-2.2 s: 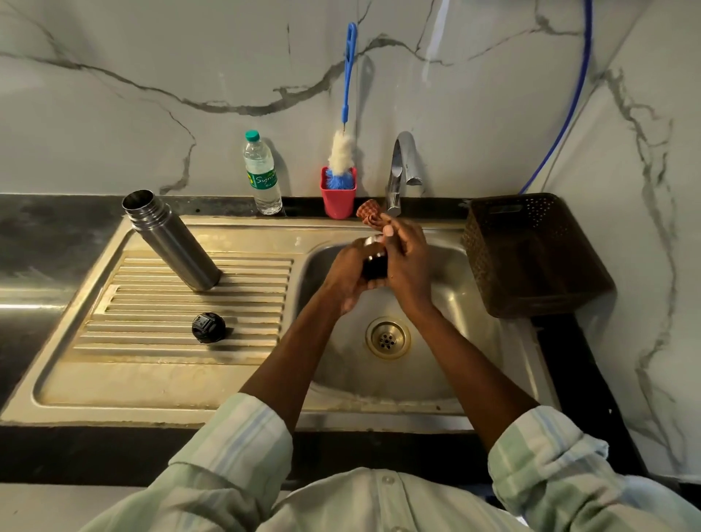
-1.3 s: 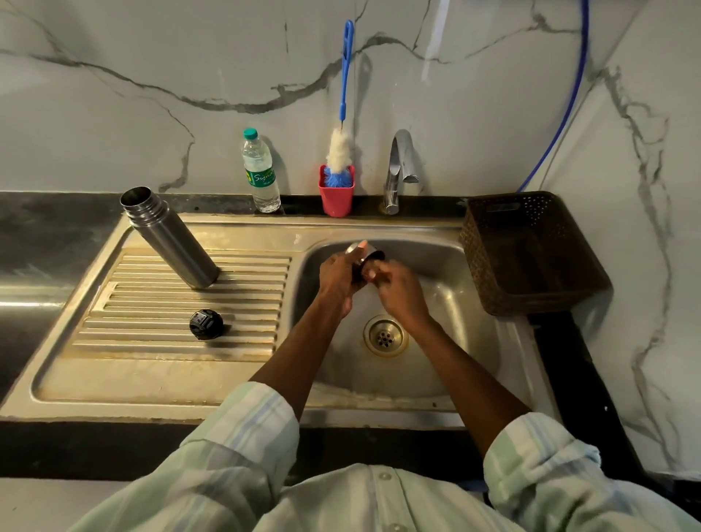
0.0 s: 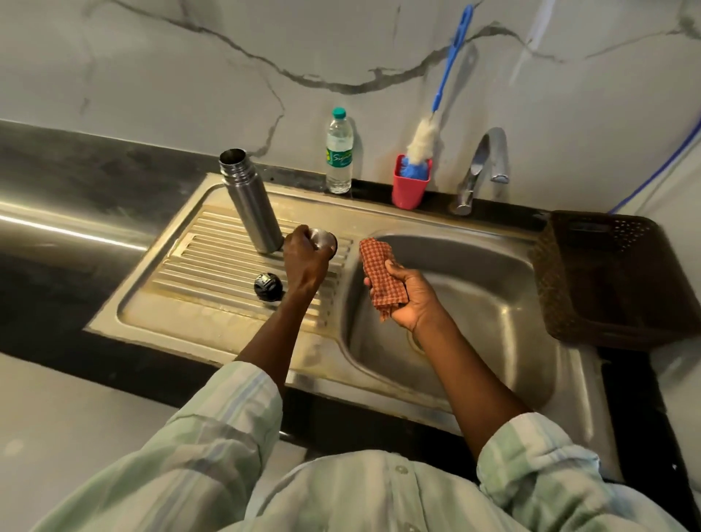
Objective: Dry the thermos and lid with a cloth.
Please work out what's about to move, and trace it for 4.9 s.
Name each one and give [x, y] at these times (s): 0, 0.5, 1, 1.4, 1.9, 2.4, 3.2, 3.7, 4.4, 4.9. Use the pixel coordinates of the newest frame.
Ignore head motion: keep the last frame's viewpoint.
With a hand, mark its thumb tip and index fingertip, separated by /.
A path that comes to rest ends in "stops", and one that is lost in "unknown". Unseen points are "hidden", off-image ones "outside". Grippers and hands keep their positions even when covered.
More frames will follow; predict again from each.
steel thermos cup lid: [322, 242] [307, 252] stops
black thermos stopper: [268, 286] [268, 286] [272, 285] [301, 280] [391, 292] [438, 291] [445, 286] [443, 274] [444, 268] [435, 266]
red checkered cloth: [382, 274] [338, 266] [310, 274] [318, 253] [402, 270] [442, 259] [447, 262] [447, 256] [447, 243] [445, 240]
left hand: [330, 244]/[314, 235] [311, 249]/[298, 245] [284, 291]/[263, 268] [307, 294]/[295, 272] [411, 311]/[411, 294] [452, 292]/[462, 288] [455, 303]/[452, 293] [453, 294]/[435, 275] [456, 286]/[454, 262] [450, 283]/[451, 261]
right hand: [383, 268]/[372, 264] [337, 262]/[329, 256] [304, 272]/[300, 267] [321, 265]/[321, 250] [414, 291]/[410, 274] [454, 277]/[451, 260] [467, 262]/[457, 256] [462, 268]/[446, 269] [469, 253]/[455, 248] [460, 250]/[457, 236]

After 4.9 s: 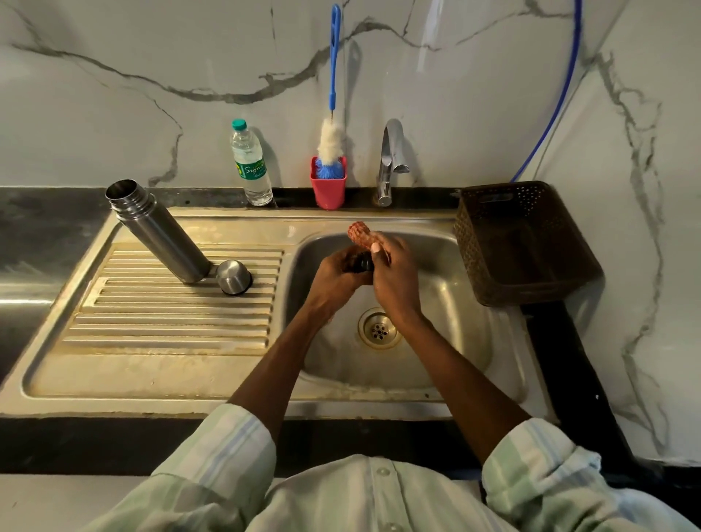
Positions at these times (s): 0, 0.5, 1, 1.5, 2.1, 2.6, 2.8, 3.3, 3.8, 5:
black thermos stopper: [363, 262] [370, 260] [375, 272] [352, 286] [399, 258] [449, 253] [455, 252] [448, 253] [383, 258] [298, 277]
red checkered cloth: [363, 236] [381, 276] [370, 248] [391, 271] [445, 233] [539, 218] [534, 216] [511, 227] [427, 233] [501, 241]
left hand: [375, 277]/[373, 255] [374, 275]/[357, 242] [389, 276]/[392, 264] [364, 293]/[346, 278] [418, 262]/[394, 251] [468, 258]/[444, 246] [475, 257]/[451, 246] [468, 257]/[445, 245] [402, 264]/[373, 253] [313, 287]/[287, 269]
right hand: [378, 244]/[374, 229] [378, 259]/[369, 253] [389, 253]/[378, 251] [408, 268]/[395, 266] [453, 243]/[456, 231] [541, 216]/[549, 221] [534, 215]/[539, 223] [528, 223]/[526, 225] [436, 243]/[425, 230] [346, 273]/[336, 259]

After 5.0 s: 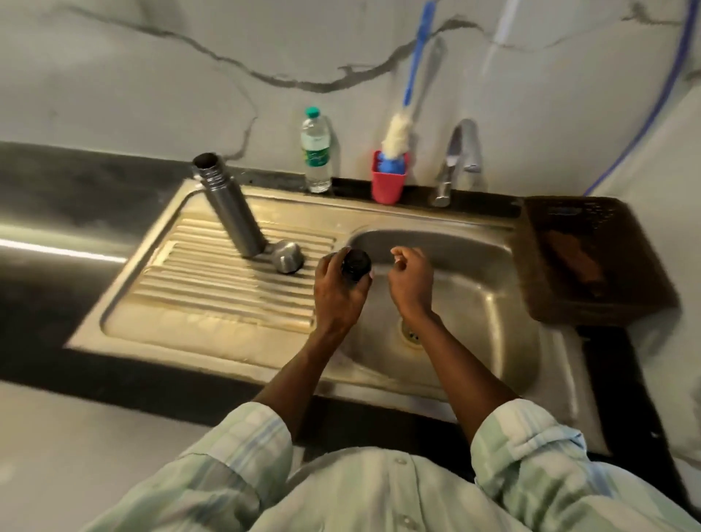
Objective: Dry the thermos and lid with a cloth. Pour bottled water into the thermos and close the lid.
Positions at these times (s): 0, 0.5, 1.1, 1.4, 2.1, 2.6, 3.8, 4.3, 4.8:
black thermos stopper: [355, 263] [259, 280] stops
clear plastic water bottle: [317, 154] [317, 154] [317, 154] [317, 154] [317, 154] [318, 153] [336, 185] [320, 280] [322, 296]
teal bottle cap: [313, 112] [313, 112] [313, 112] [313, 112] [313, 112] [315, 111] [335, 138] [322, 231] [302, 244]
left hand: [368, 275]/[346, 253] [273, 285]/[254, 274] [277, 287]/[251, 273] [279, 288]/[247, 274] [275, 230]/[264, 225] [313, 177]/[293, 157] [343, 201]/[326, 170] [341, 292]/[313, 260] [338, 319]/[306, 287]
right hand: [401, 266]/[393, 251] [308, 266]/[302, 268] [308, 264]/[304, 265] [311, 265]/[307, 266] [325, 220]/[322, 231] [335, 157]/[345, 152] [308, 162]/[334, 158] [289, 250]/[322, 245] [290, 249]/[333, 270]

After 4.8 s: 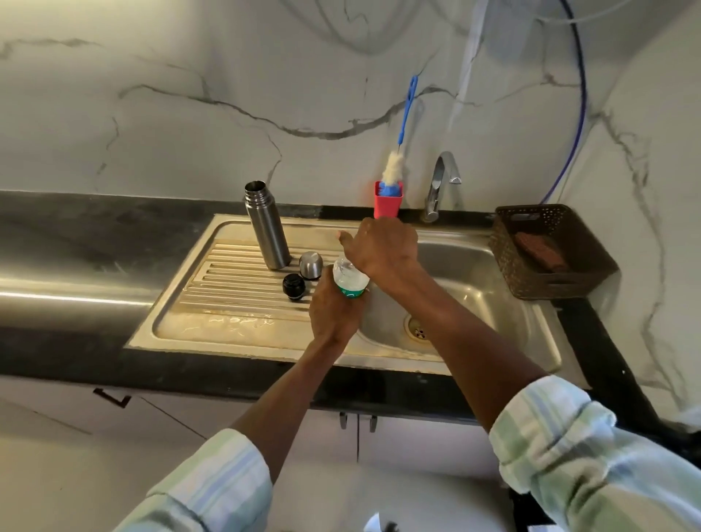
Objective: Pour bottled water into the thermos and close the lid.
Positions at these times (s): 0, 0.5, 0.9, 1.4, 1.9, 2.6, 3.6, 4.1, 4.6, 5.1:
clear plastic water bottle: [350, 281] [310, 291] [268, 289] [239, 264] [208, 210] [203, 185] [201, 175] [202, 171] [203, 167] [203, 165]
teal bottle cap: [335, 233] [319, 242] [264, 245] [236, 214] [279, 191] hidden hidden hidden hidden hidden
left hand: [370, 286]/[344, 265] [333, 303]/[321, 268] [289, 302]/[279, 268] [257, 280]/[247, 254] [224, 225]/[210, 199] [212, 198]/[224, 169] [212, 186]/[224, 162] [216, 185]/[226, 159] [216, 183]/[228, 156] [216, 183]/[228, 154]
right hand: [339, 227]/[369, 242] [299, 242]/[327, 251] [250, 253]/[254, 231] [243, 219]/[236, 211] [267, 183]/[272, 186] [243, 202]/[268, 185] stops

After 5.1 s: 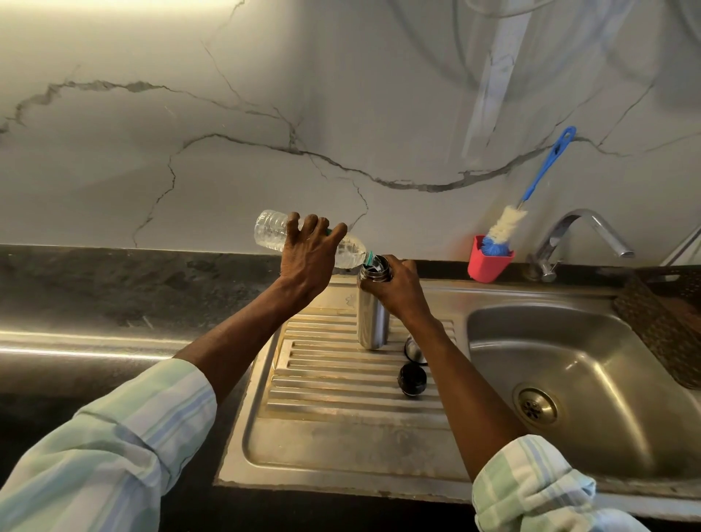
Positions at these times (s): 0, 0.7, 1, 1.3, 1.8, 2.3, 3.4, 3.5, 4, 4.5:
clear plastic water bottle: [312, 240] [314, 233] [315, 231] [316, 231] [315, 231] [315, 231] [322, 220] [325, 216] [350, 215] [307, 274]
left hand: [325, 260]/[341, 224] [326, 262]/[342, 222] [326, 257]/[343, 221] [324, 261]/[342, 223] [321, 262]/[341, 225] [322, 263]/[341, 226] [331, 247]/[350, 218] [336, 243]/[354, 216] [343, 241]/[362, 221] [322, 285]/[320, 253]
right hand: [358, 283]/[376, 261] [358, 283]/[377, 261] [358, 283]/[376, 261] [358, 283]/[376, 261] [358, 283]/[377, 260] [359, 283]/[377, 260] [359, 284]/[375, 262] [359, 284]/[373, 263] [357, 283]/[377, 262] [413, 261]/[404, 254]

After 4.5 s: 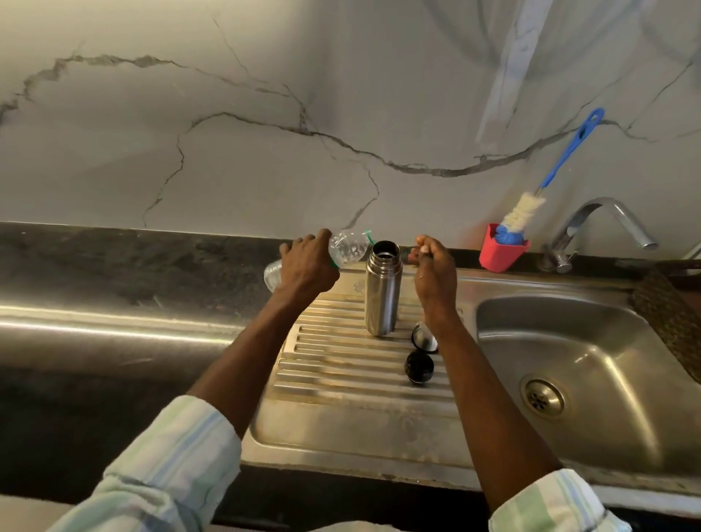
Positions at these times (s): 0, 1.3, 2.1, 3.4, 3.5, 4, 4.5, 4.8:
black thermos stopper: [419, 366] [419, 366] [419, 366] [419, 366] [419, 366] [417, 368] [428, 314] [408, 229]
clear plastic water bottle: [315, 259] [376, 365] [452, 323] [451, 231] stops
teal bottle cap: hidden hidden [477, 262] [460, 197] stops
left hand: [330, 270]/[329, 238] [393, 385]/[394, 352] [472, 335]/[475, 312] [466, 248]/[449, 236] [460, 259]/[454, 251] [386, 330]/[384, 319] [377, 330]/[355, 306] [406, 295]/[358, 252]
right hand: [425, 248]/[415, 240] [391, 312]/[404, 317] [478, 257]/[468, 262] [475, 241]/[477, 229] [472, 256]/[468, 248] [413, 356]/[416, 339] [416, 326]/[432, 299] [398, 244]/[414, 209]

